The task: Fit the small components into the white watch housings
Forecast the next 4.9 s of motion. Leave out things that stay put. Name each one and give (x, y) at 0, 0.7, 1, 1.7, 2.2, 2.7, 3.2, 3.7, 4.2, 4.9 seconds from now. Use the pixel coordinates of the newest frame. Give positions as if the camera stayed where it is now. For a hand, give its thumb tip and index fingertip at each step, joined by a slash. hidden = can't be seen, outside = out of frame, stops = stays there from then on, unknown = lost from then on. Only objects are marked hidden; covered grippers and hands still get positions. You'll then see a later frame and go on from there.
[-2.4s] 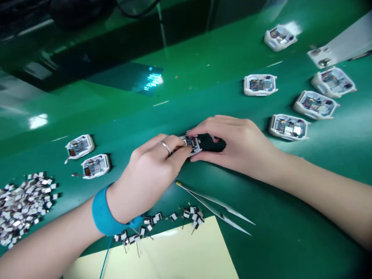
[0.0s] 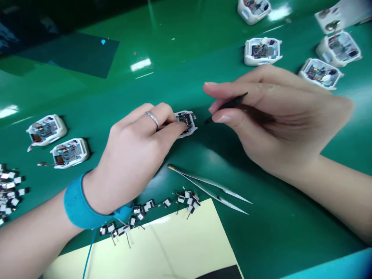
white watch housing: (185, 123) (185, 123) (186, 123) (185, 124) (176, 139) (178, 136) (162, 180) (165, 183) (167, 179) (141, 165)
thin black pry tool: (228, 106) (216, 113) (208, 115) (200, 117) hidden hidden hidden hidden hidden hidden
left hand: (181, 130)/(182, 130) (182, 127)/(179, 134) (180, 128)/(176, 135) (179, 130)/(178, 133) (161, 147)/(175, 100) (178, 158)/(183, 98) unknown
right hand: (214, 114)/(203, 90) (204, 119)/(199, 118) (196, 122)/(193, 118) (189, 119)/(187, 124) (215, 110)/(204, 121) (189, 137)/(189, 140) unknown

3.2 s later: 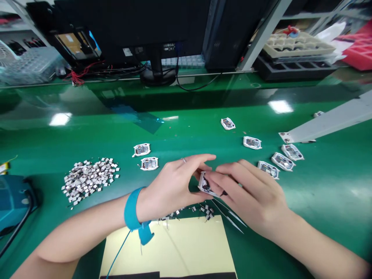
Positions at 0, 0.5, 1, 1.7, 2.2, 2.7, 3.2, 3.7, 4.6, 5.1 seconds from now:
white watch housing: (208, 184) (213, 183) (209, 185) (194, 178) (134, 180) (130, 179) stops
white watch housing: (228, 124) (228, 124) (228, 124) (228, 124) (213, 129) (224, 127) (208, 173) (208, 173) (209, 173) (212, 174)
small black and silver component: hidden hidden hidden hidden hidden (157, 197) (183, 181) (194, 176) hidden hidden
left hand: (211, 196)/(219, 160) (215, 196)/(213, 162) (212, 200)/(208, 173) (197, 191)/(192, 167) (131, 196)/(142, 186) (155, 196)/(162, 195) (182, 181)/(187, 179) (194, 178)/(197, 175) (207, 177)/(207, 178) (208, 176)/(211, 178)
right hand: (217, 179)/(211, 179) (219, 174)/(213, 179) (214, 182)/(213, 184) (193, 180)/(193, 181) (217, 126)/(200, 130) (227, 130)/(216, 126) (211, 182)/(207, 168) (211, 181)/(208, 182) (219, 170)/(221, 171) (213, 180)/(209, 170)

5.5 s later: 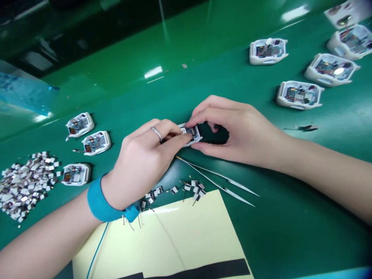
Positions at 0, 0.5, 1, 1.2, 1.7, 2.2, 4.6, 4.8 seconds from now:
white watch housing: (189, 135) (191, 134) (193, 133) (193, 133) (191, 133) (189, 133) (109, 130) hidden
thin black pry tool: hidden hidden hidden hidden (226, 107) (207, 128) hidden hidden
left hand: (189, 140)/(187, 140) (187, 139)/(190, 139) (186, 139)/(192, 138) (187, 139)/(191, 138) (188, 140)/(192, 139) (182, 142)/(185, 143) unknown
right hand: (196, 143)/(187, 130) (197, 143)/(189, 132) (197, 143)/(189, 131) (197, 143)/(189, 131) (216, 114)/(202, 120) (199, 136)/(203, 135) unknown

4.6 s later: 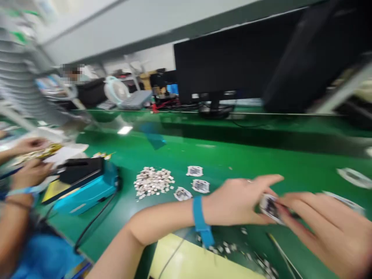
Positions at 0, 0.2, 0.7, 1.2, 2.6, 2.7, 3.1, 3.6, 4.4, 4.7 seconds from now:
white watch housing: (271, 208) (275, 214) (293, 225) (287, 228) (203, 197) (202, 194) stops
white watch housing: (353, 177) (353, 177) (353, 177) (353, 177) (333, 176) (333, 175) (285, 205) (276, 205) (282, 201) (281, 205)
small black and silver component: hidden hidden hidden hidden (251, 235) (251, 235) (263, 223) (277, 208) (278, 205) hidden
left hand: (280, 225)/(290, 181) (280, 229)/(294, 181) (298, 242)/(314, 190) (303, 251)/(310, 200) (206, 209)/(214, 204) (206, 217)/(215, 221) (245, 234)/(261, 243) (269, 211)/(276, 213) (271, 202)/(274, 204) (276, 205)/(277, 206)
right hand: (295, 218)/(283, 212) (295, 212)/(289, 211) (309, 216)/(308, 221) (314, 230)/(318, 236) (329, 181)/(319, 170) (329, 180)/(321, 168) (290, 212)/(275, 190) (283, 209)/(277, 207) (288, 215)/(285, 198) (278, 217)/(274, 194)

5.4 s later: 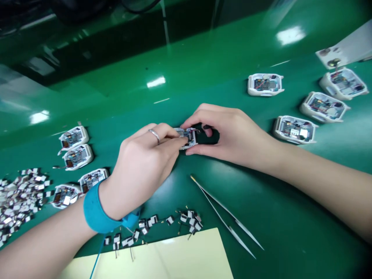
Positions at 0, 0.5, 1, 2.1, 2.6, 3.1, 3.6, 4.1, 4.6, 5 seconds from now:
white watch housing: (186, 138) (188, 138) (186, 138) (187, 138) (188, 138) (187, 139) (187, 138) (187, 138) (172, 152) (176, 150)
thin black pry tool: hidden hidden hidden hidden hidden (224, 117) (196, 136) (197, 139) (245, 98) hidden
left hand: (183, 144)/(187, 144) (185, 144)/(190, 143) (182, 144)/(188, 141) (183, 144)/(188, 144) (183, 144)/(189, 143) (182, 145)/(187, 147) (180, 146)/(181, 149) (180, 146)/(178, 151) (161, 157)/(181, 126) (175, 159)/(183, 112)
right hand: (186, 152)/(184, 133) (186, 153)/(184, 133) (187, 154)/(184, 134) (188, 154)/(185, 133) (188, 154)/(185, 133) (216, 121)/(195, 109) (189, 141)/(188, 139) (188, 141)/(193, 146) (228, 97)/(224, 110) (180, 152)/(182, 154)

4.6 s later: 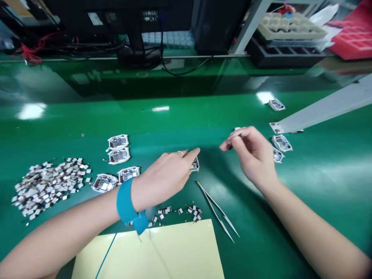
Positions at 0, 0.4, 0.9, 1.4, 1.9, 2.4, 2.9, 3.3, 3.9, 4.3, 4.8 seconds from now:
white watch housing: (191, 162) (191, 162) (199, 163) (205, 165) (205, 165) (200, 171) (172, 160) (147, 155) stops
white watch housing: (276, 105) (276, 105) (276, 105) (276, 105) (276, 105) (276, 105) (260, 106) (254, 107) (204, 151) (204, 165) (198, 167)
left hand: (186, 163)/(200, 148) (190, 168)/(201, 141) (199, 174)/(209, 135) (208, 178)/(211, 137) (207, 180)/(209, 141) (205, 186)/(205, 147) (174, 169)/(172, 144) (142, 196)/(157, 201) (127, 214)/(136, 212) (129, 208)/(140, 190) (194, 167)/(198, 168)
right hand: (227, 140)/(225, 145) (197, 163)/(196, 165) (208, 159)/(206, 161) (218, 161)/(207, 161) (206, 158)/(207, 162) (204, 165)/(206, 167) (229, 114)/(226, 105) (257, 85)/(253, 102) (196, 155)/(200, 145) (209, 163)/(201, 158) (208, 165)/(199, 156)

